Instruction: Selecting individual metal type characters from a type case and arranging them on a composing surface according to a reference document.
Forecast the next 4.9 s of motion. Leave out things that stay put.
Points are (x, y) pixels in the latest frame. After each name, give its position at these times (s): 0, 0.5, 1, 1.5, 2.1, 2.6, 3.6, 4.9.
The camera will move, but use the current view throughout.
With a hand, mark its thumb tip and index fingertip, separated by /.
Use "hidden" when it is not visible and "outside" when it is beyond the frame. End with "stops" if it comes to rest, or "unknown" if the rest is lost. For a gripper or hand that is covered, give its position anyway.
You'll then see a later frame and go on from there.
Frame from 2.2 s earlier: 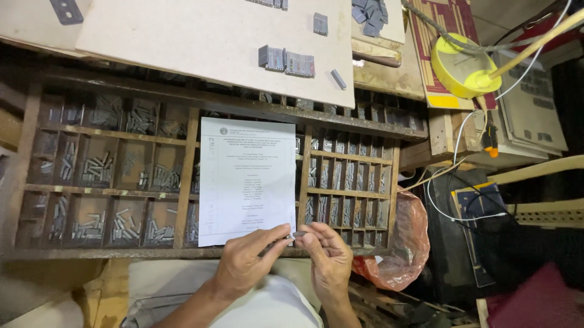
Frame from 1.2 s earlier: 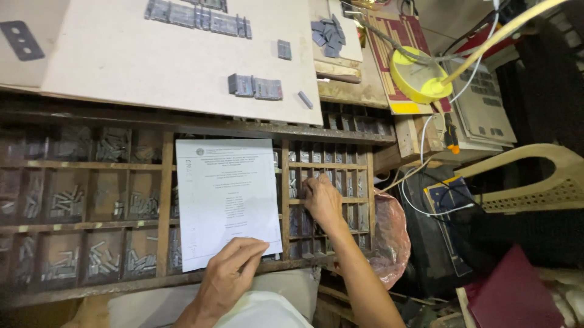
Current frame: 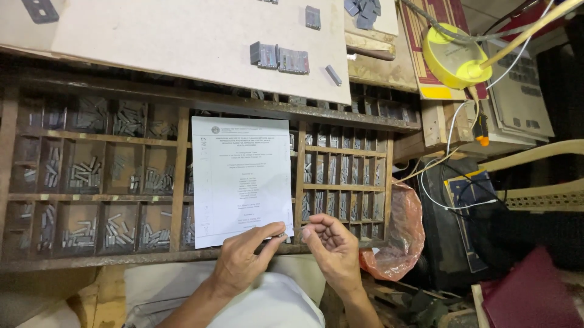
row of metal type: (279, 238) (287, 252) (283, 250) (289, 250) (288, 248) (287, 247) (285, 250) hidden
left hand: (285, 242)/(283, 225) (292, 254)/(296, 239) (288, 253)/(298, 243) (292, 251)/(300, 236) (292, 255)/(296, 246) (290, 253)/(294, 241) (293, 259)/(291, 238) (296, 258)/(302, 245)
right hand: (306, 233)/(308, 219) (294, 252)/(289, 231) (292, 252)/(286, 230) (302, 240)/(296, 223) (317, 228)/(313, 224) (371, 212)/(369, 204) (375, 213)/(373, 220) (357, 233)/(356, 221)

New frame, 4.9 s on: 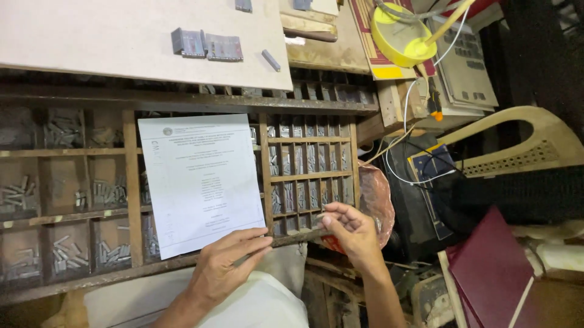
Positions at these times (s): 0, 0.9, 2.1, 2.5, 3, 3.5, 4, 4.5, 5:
row of metal type: hidden (258, 264) hidden (238, 259) (267, 244) (257, 242) (247, 239) (237, 237) (244, 240)
small metal type piece: hidden hidden hidden (319, 212) (292, 234) hidden hidden hidden hidden
left hand: (266, 253)/(271, 239) (268, 266)/(279, 246) (259, 248)/(262, 237) (260, 253)/(267, 239) (272, 253)/(272, 229) (260, 251)/(264, 232) (245, 241)/(246, 230) (245, 245)/(240, 220) (249, 247)/(246, 225)
right hand: (327, 219)/(325, 208) (273, 258)/(269, 249) (335, 197)/(332, 196) (324, 219)/(323, 207) (298, 239)/(294, 233) (276, 225)/(269, 215) (311, 127)/(320, 129) (316, 123)/(319, 128) (298, 179)/(296, 170)

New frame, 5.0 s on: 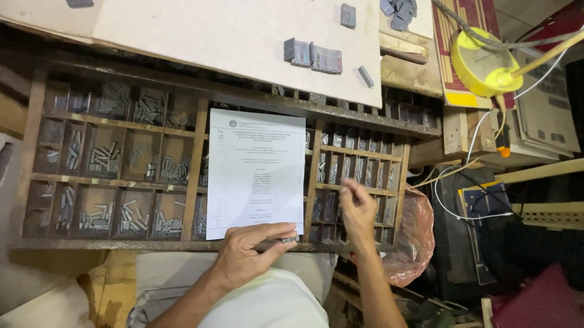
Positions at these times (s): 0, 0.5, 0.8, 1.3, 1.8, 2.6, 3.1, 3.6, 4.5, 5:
right hand: (344, 190)/(342, 180) (328, 235)/(325, 223) (329, 239)/(324, 231) (306, 244)/(305, 237) (312, 247)/(298, 239) (335, 171)/(331, 163) (312, 138)/(311, 141) (319, 200)/(318, 196) (307, 252)/(304, 235) (308, 257)/(302, 246)

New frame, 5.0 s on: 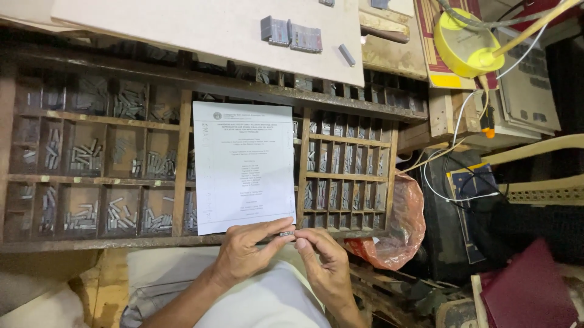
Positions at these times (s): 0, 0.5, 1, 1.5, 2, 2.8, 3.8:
left hand: (290, 241)/(290, 219) (291, 245)/(290, 220) (291, 244)/(290, 218) (291, 244)/(290, 220) (291, 244)/(290, 221) (290, 244)/(291, 225) (293, 249)/(305, 221)

